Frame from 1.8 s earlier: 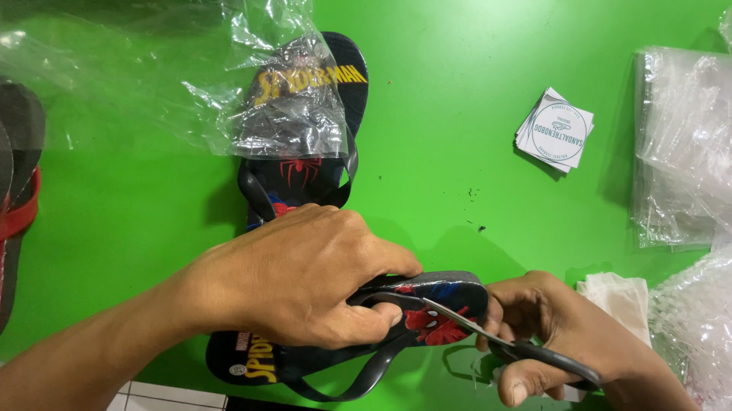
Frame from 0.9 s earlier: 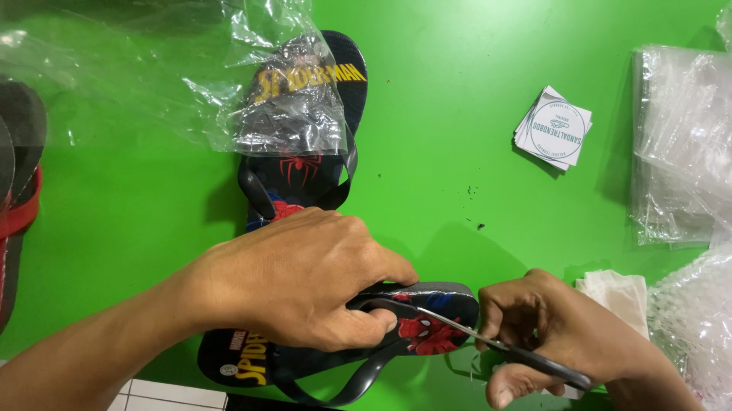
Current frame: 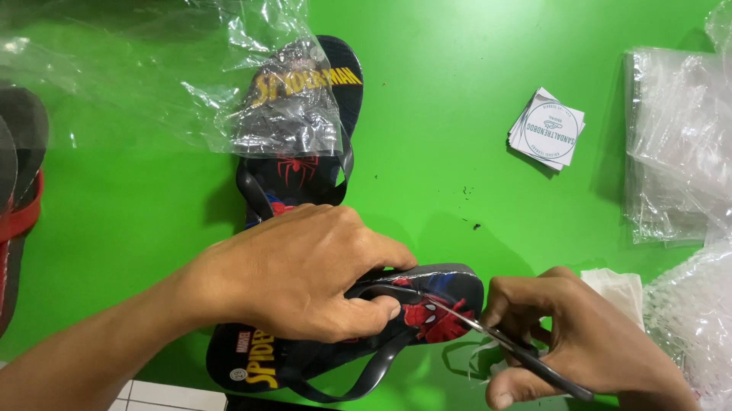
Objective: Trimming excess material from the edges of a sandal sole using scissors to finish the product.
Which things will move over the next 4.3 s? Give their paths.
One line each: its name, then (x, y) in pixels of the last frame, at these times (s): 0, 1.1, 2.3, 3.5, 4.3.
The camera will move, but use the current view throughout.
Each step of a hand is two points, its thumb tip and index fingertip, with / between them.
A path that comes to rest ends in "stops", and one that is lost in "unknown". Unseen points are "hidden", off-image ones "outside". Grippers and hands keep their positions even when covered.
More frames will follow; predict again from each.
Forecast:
black Spider-Man flip-flop: (345, 338) (360, 321) (397, 288) (407, 242) (416, 238)
black-handled scissors: (503, 340) (491, 300) (480, 281) (515, 271) (529, 313)
left hand: (390, 305)/(387, 298) (393, 289)/(377, 290) (420, 261)/(403, 246) (411, 203)/(407, 184) (412, 200)/(427, 169)
right hand: (477, 399)/(506, 356) (458, 315)/(498, 289) (450, 308)/(493, 286) (478, 293)/(520, 259) (491, 356)/(520, 326)

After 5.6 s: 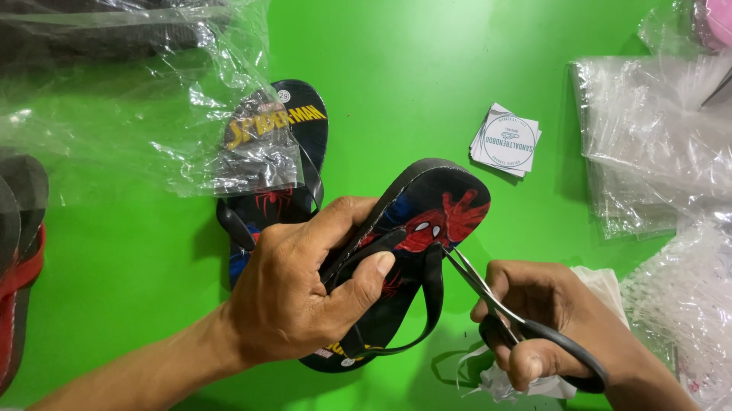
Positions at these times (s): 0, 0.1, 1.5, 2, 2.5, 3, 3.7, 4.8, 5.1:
black Spider-Man flip-flop: (398, 265) (396, 269) (406, 270) (402, 287) (389, 262) (404, 273) (404, 276) (393, 247) (393, 222)
black-handled scissors: (509, 317) (508, 317) (511, 329) (514, 341) (511, 340) (506, 332) (515, 341) (505, 302) (507, 310)
left hand: (384, 258)/(390, 214) (385, 260)/(391, 217) (390, 259)/(390, 230) (390, 284)/(400, 244) (375, 241)/(377, 212) (388, 261)/(393, 225) (389, 253)/(400, 220) (362, 202)/(351, 167) (354, 197)/(358, 145)
right hand: (519, 364)/(498, 327) (519, 370)/(493, 333) (496, 375)/(481, 349) (507, 391)/(496, 374) (504, 389)/(479, 366) (490, 372)/(473, 352) (525, 402)/(475, 362) (473, 340)/(453, 294) (470, 345)/(456, 303)

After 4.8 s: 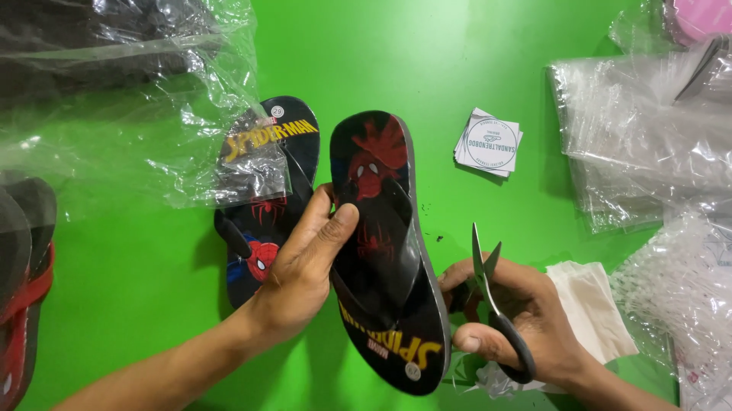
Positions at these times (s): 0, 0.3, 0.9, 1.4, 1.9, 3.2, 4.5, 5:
black Spider-Man flip-flop: (383, 251) (380, 227) (399, 200) (362, 231) (363, 249) (435, 259) (425, 281) (382, 222)
black-handled scissors: (488, 299) (491, 306) (526, 262) (520, 304) (530, 297) (523, 246) (509, 289) (548, 260)
left hand: (349, 209)/(341, 177) (340, 205)/(345, 156) (386, 248)/(381, 178) (372, 253)/(384, 211) (339, 251)/(360, 203) (396, 288)/(404, 257) (363, 235)/(359, 191) (300, 210)/(293, 181)
right hand: (458, 336)/(442, 294) (457, 342)/(444, 303) (490, 283)/(479, 254) (486, 285)/(497, 271) (497, 276)/(508, 273) (483, 270)/(475, 207) (506, 327)/(442, 294) (492, 276)/(498, 234)

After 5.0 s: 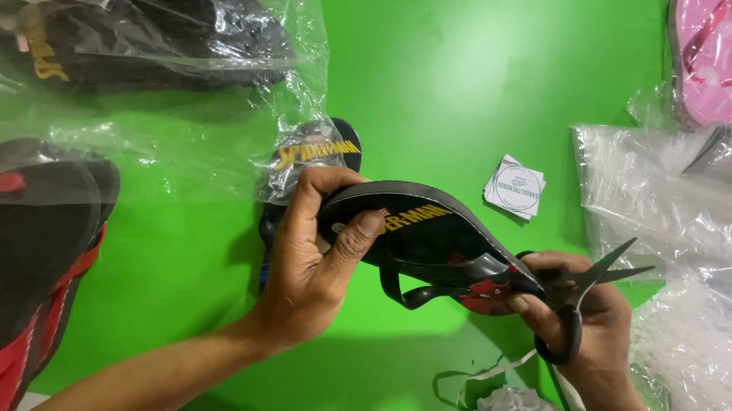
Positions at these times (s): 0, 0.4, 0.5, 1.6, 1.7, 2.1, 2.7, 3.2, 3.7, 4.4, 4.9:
black Spider-Man flip-flop: (429, 242) (426, 254) (425, 256) (451, 333) (451, 334) (452, 334) (450, 338) (449, 340) (447, 342) (446, 349) (446, 350)
black-handled scissors: (572, 297) (562, 298) (559, 298) (499, 330) stops
left hand: (373, 220)/(364, 194) (390, 232)/(380, 206) (392, 235)/(384, 206) (445, 299)/(436, 278) (443, 300)/(435, 277) (444, 296)/(435, 276) (443, 299)/(433, 279) (445, 302)/(437, 282) (447, 303)/(440, 285) (451, 310)/(442, 291) (451, 309)/(440, 292)
right hand: (518, 306)/(525, 268) (508, 305)/(516, 271) (508, 306)/(516, 271) (490, 328)/(485, 302) (496, 326)/(490, 301) (499, 331)/(495, 303) (490, 326)/(493, 312) (492, 329)/(499, 317) (486, 333)/(493, 320) stops

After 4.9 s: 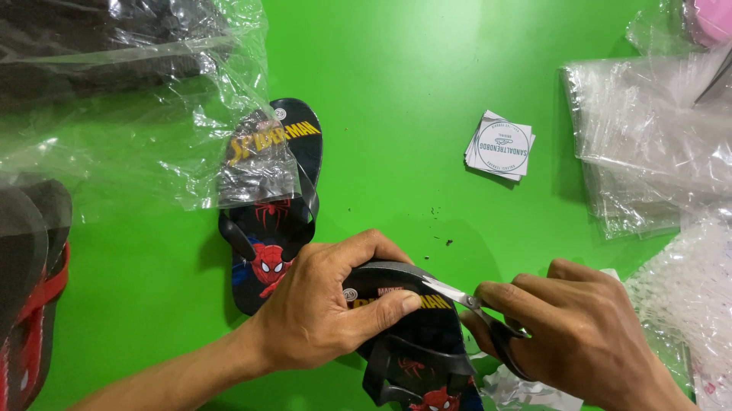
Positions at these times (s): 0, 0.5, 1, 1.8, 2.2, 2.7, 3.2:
black Spider-Man flip-flop: (414, 342) (405, 308) (424, 229) (434, 236) (431, 225) (416, 235) (415, 218)
black-handled scissors: (485, 314) (523, 303) (580, 284) (572, 313) (572, 339) (512, 357) (530, 337)
left hand: (416, 298)/(407, 279) (384, 261)/(380, 239) (342, 222)/(330, 183) (351, 213)/(367, 177) (403, 280)/(352, 173) (416, 291)/(380, 174) (383, 254)/(352, 143)
right hand: (467, 315)/(478, 303) (489, 317)/(486, 291) (527, 276)/(541, 254) (518, 304)/(557, 285) (520, 322)/(555, 324) (482, 350)/(464, 370) (482, 316)/(518, 312)

